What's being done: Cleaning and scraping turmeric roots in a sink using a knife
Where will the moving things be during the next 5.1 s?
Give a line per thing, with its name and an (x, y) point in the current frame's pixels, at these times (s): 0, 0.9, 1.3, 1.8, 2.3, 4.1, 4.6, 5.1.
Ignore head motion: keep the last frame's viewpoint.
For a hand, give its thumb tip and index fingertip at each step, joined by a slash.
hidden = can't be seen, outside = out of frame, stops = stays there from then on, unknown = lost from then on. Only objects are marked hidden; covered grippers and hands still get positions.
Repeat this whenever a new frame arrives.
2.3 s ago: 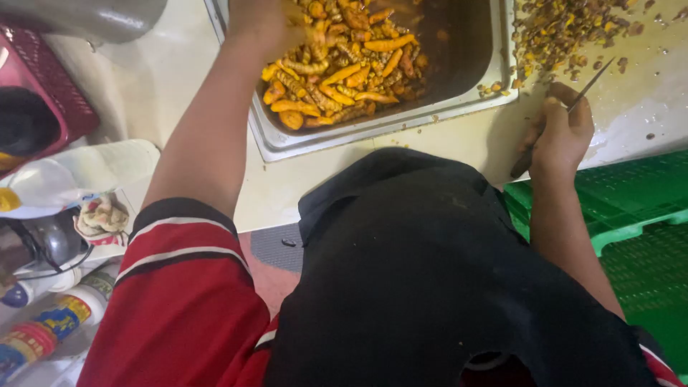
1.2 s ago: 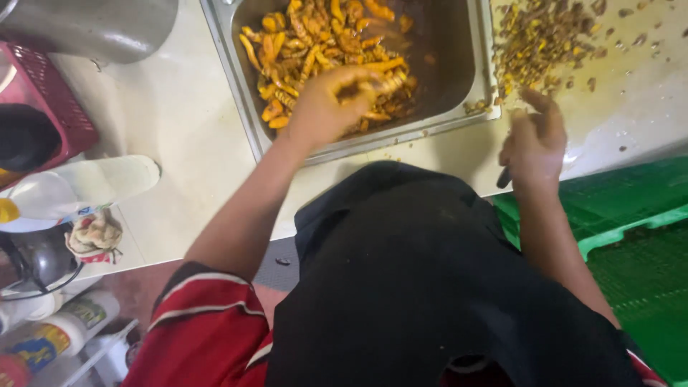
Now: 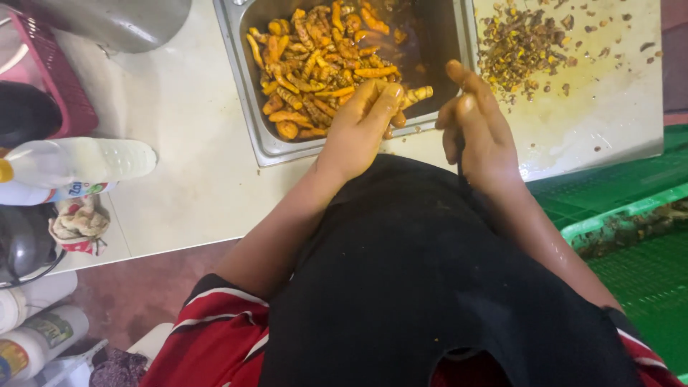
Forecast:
small black-handled knife: (460, 124) (504, 110) (438, 118) (437, 116) (440, 128) (529, 97) (528, 101) (529, 104)
ridged turmeric root: (409, 99) (395, 95) (404, 91) (398, 88) (398, 93) hidden hidden hidden
heap of orange turmeric roots: (320, 69) (320, 69) (320, 69) (320, 69) (320, 69) (335, 70) (324, 62) (318, 56)
left hand: (395, 90)/(400, 103) (387, 89)/(393, 99) (395, 96)/(401, 89) (398, 99)/(394, 80) (406, 120)/(395, 84) (338, 34)/(320, 24) (432, 63)/(426, 61) (388, 101)/(369, 99)
right hand: (467, 99)/(453, 67) (503, 86)/(515, 41) (440, 131)/(437, 82) (443, 126)/(429, 85) (444, 130)/(423, 95) (515, 88)/(522, 75) (517, 91)/(519, 80) (516, 98)/(520, 83)

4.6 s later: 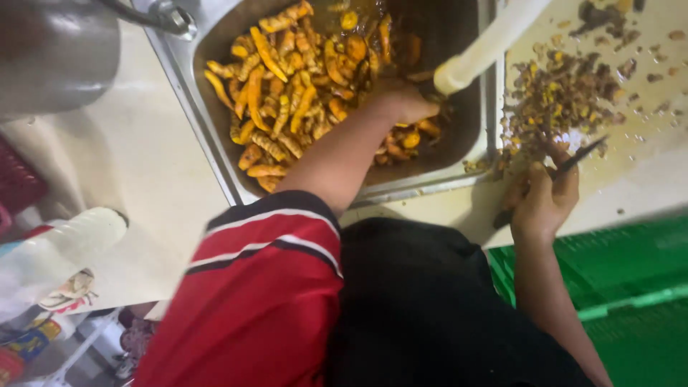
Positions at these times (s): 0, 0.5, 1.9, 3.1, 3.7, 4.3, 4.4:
small black-handled knife: (552, 178) (551, 178) (556, 178) (469, 227) (440, 248) (420, 267) (418, 260)
small turmeric root: hidden hidden hidden (403, 244) (399, 223) (396, 219) (394, 210)
heap of orange turmeric roots: (306, 95) (297, 122) (301, 117) (289, 247) stops
left hand: (441, 107)/(434, 89) (384, 176)/(361, 159) (376, 133)/(378, 120) (416, 258)/(415, 238) (394, 222)/(411, 204) (406, 219)/(412, 200) (405, 210)/(410, 195)
right hand: (540, 163)/(545, 146) (538, 167)/(545, 148) (545, 166)/(547, 147) (472, 237)/(473, 186) (443, 266)/(450, 209) (414, 271)/(415, 234) (411, 265)/(411, 231)

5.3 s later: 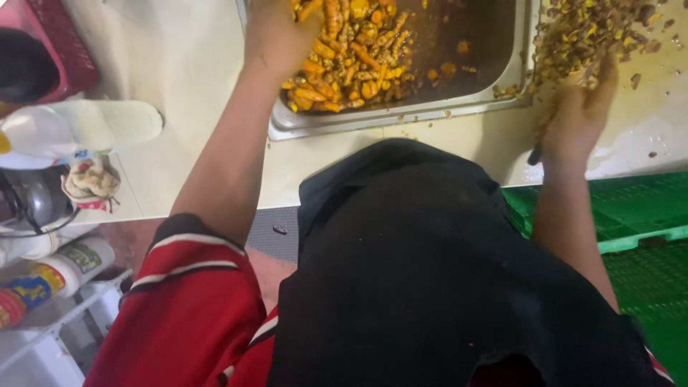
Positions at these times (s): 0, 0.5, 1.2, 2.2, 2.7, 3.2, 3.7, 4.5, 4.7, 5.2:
small black-handled knife: (564, 108) (567, 109) (458, 110) (539, 103) (490, 96) (481, 112) (470, 123) (466, 109) stops
knobby turmeric piece: hidden hidden (430, 67) (425, 57) (447, 88) (450, 103) (443, 104) stops
left hand: (317, 13)/outside (369, 42)/(370, 40) (435, 89)/(434, 62) (417, 50)/(437, 46) (437, 76)/(450, 69) (438, 92)/(450, 88) (441, 89)/(444, 94) (443, 82)/(445, 88) (444, 82)/(440, 97) (452, 87)/(447, 93)
right hand: (575, 85)/(615, 56) (566, 90)/(592, 64) (454, 122)/(452, 65) (543, 83)/(553, 29) (457, 108)/(476, 77) (441, 119)/(469, 99) (442, 124)/(465, 113) (446, 110)/(461, 100) (438, 111)/(471, 93) (444, 112)/(467, 96)

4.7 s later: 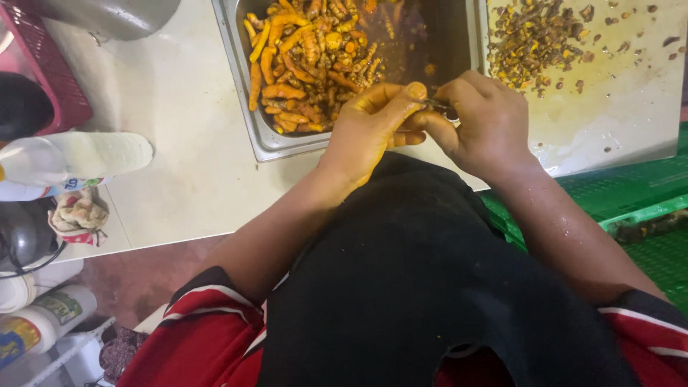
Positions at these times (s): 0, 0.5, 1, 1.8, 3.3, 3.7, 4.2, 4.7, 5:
small black-handled knife: (445, 109) (444, 112) (448, 112) (440, 111) (448, 117) (452, 110) (445, 113) (555, 41) (521, 84)
knobby turmeric piece: (417, 104) (418, 107) (423, 108) (422, 107) (426, 105) (422, 107) (422, 104) (395, 96) (410, 102)
left hand: (418, 90)/(417, 105) (426, 94)/(423, 102) (424, 93)/(419, 99) (425, 94)/(425, 100) (423, 98)/(426, 96) (421, 101)/(423, 100) (420, 93)/(420, 95) (390, 86)/(401, 92) (402, 89)/(411, 88)
right hand: (417, 117)/(444, 101) (421, 118)/(440, 104) (417, 122)/(438, 103) (425, 121)/(435, 116) (425, 117)/(439, 110) (429, 117)/(444, 105) (427, 115)/(437, 109) (553, 43)/(534, 77) (486, 86)/(513, 61)

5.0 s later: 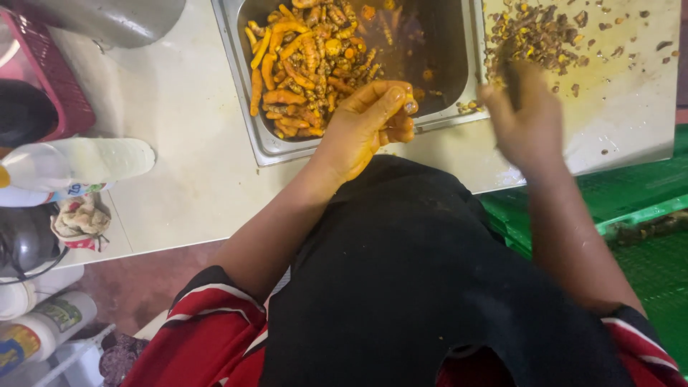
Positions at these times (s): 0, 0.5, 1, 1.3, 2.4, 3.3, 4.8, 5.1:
small black-handled knife: (514, 88) (443, 125) (441, 118) (444, 128) (510, 57) (455, 123) (524, 120) (517, 122)
knobby turmeric piece: (406, 106) (420, 109) (417, 114) (420, 113) (407, 97) (431, 107) hidden hidden
left hand: (398, 93)/(407, 93) (413, 96)/(420, 94) (415, 101)/(418, 97) (413, 103)/(421, 99) (400, 100)/(421, 72) (421, 98)/(433, 91) (302, 59)/(298, 46) (323, 110)/(314, 101)
right hand: (480, 90)/(506, 65) (417, 125)/(437, 121) (419, 130)/(439, 117) (421, 128)/(435, 116) (497, 68)/(486, 83) (430, 125)/(448, 113) (502, 103)/(505, 118) (501, 109)/(501, 110)

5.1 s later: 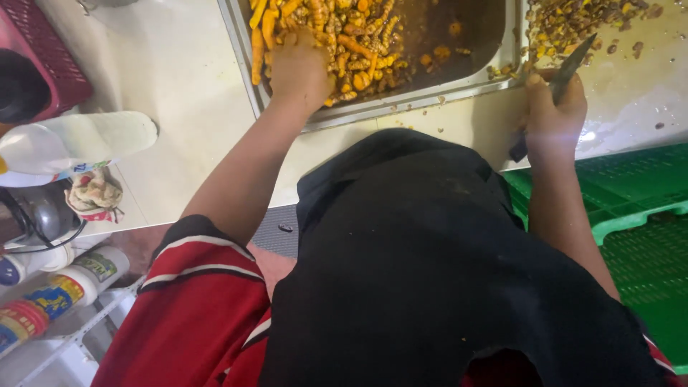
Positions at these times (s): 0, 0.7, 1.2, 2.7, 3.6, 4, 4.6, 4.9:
small black-handled knife: (555, 95) (444, 109) (519, 124) (521, 113) (537, 103) (542, 99) (543, 96) (537, 99)
heap of orange turmeric roots: (331, 39) (331, 39) (331, 39) (331, 39) (345, 34) (335, 25) (320, 29) (318, 26)
left hand: (329, 78)/(320, 67) (409, 88)/(429, 65) unknown
right hand: (537, 78)/(537, 79) (439, 120)/(446, 59) (524, 89)/(533, 58) (515, 101)/(513, 81) (526, 89)/(523, 77) (529, 85)/(522, 75) (528, 82)/(524, 73) (524, 88)/(523, 74)

